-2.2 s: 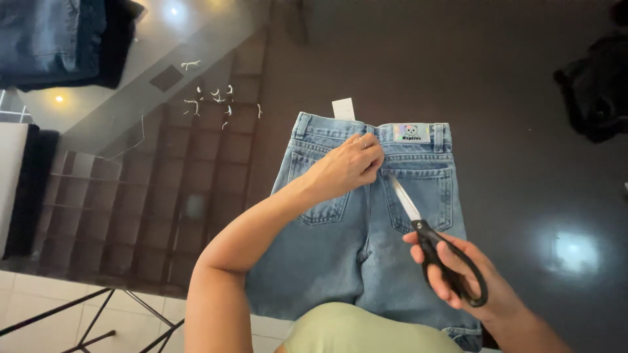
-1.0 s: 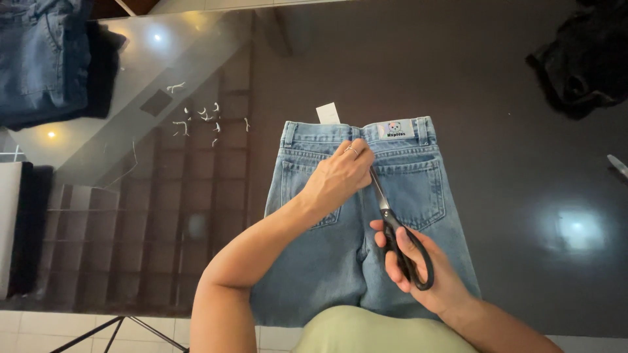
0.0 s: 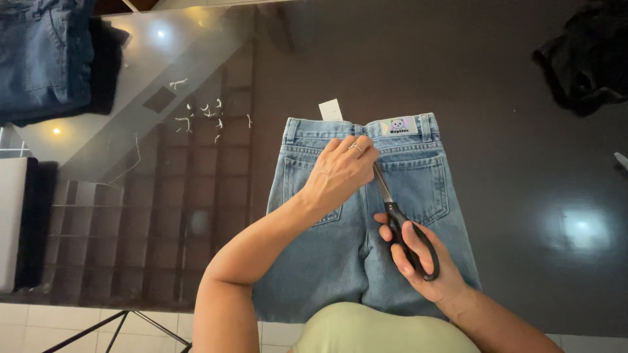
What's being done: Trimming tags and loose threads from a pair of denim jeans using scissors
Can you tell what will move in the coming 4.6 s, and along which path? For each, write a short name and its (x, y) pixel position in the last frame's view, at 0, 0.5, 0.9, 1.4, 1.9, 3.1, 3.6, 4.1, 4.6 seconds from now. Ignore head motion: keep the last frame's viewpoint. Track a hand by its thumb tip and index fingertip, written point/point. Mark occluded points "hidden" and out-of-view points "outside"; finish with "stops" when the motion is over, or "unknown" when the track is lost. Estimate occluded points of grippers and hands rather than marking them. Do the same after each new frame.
black-handled scissors: (394, 211) (391, 211) (403, 210) (425, 204) (430, 202) (406, 215) (429, 206) (431, 206) (425, 210)
left hand: (359, 156)/(365, 161) (357, 155)/(362, 157) (351, 152)/(353, 152) (359, 159)/(364, 160) (359, 157)/(371, 162) (365, 150)/(367, 157) (358, 160)/(367, 168) (350, 151)/(360, 148) (211, 116)/(205, 86)
right hand: (407, 221)/(377, 220) (406, 220)/(375, 221) (421, 219)/(383, 217) (441, 217)/(402, 210) (448, 218)/(407, 208) (424, 220)/(386, 226) (444, 220)/(408, 216) (445, 223)/(409, 216) (439, 225)/(406, 219)

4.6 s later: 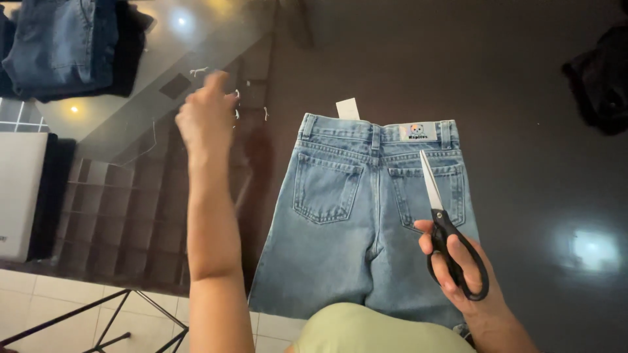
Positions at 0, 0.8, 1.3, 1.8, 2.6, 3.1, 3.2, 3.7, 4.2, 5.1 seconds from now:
black-handled scissors: (441, 219) (453, 191) (454, 193) (454, 194) (450, 198) (456, 202) (461, 210) (478, 206) (474, 206) (470, 204)
left hand: (231, 106)/(228, 75) (384, 166)/(389, 168) (379, 163)/(376, 169) (360, 151)/(362, 143) (389, 161)/(387, 168) (394, 159)/(397, 165) (394, 156)/(399, 160) (391, 155)/(395, 159) (390, 160)/(391, 169) (381, 154)/(400, 165)
right hand: (453, 236)/(419, 226) (443, 205)/(429, 199) (445, 207)/(432, 200) (441, 206)/(431, 201) (435, 217)/(431, 203) (450, 232)/(443, 200) (461, 242)/(456, 201) (496, 235)/(478, 200) (494, 234)/(473, 199) (486, 231)/(468, 196)

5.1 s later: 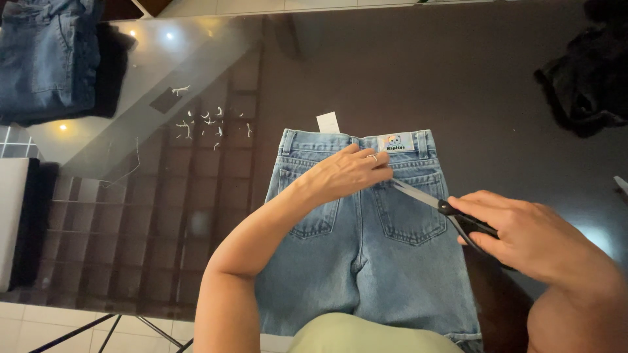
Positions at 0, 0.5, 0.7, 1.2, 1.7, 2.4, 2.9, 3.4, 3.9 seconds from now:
black-handled scissors: (450, 211) (445, 208) (443, 206) (448, 206) (445, 204) (445, 202) (443, 203) (500, 187) (521, 181)
left hand: (363, 165)/(381, 174) (363, 164)/(381, 175) (368, 168)/(383, 175) (361, 167)/(382, 175) (361, 167)/(381, 175) (360, 164)/(380, 175) (361, 165)/(381, 176) (219, 118)/(218, 112) (182, 119)/(185, 114)
right hand: (467, 237)/(448, 204) (458, 232)/(442, 203) (456, 230)/(439, 205) (465, 228)/(441, 201) (460, 226)/(439, 200) (467, 220)/(439, 198) (465, 218)/(436, 198) (515, 216)/(498, 181) (521, 207)/(526, 167)

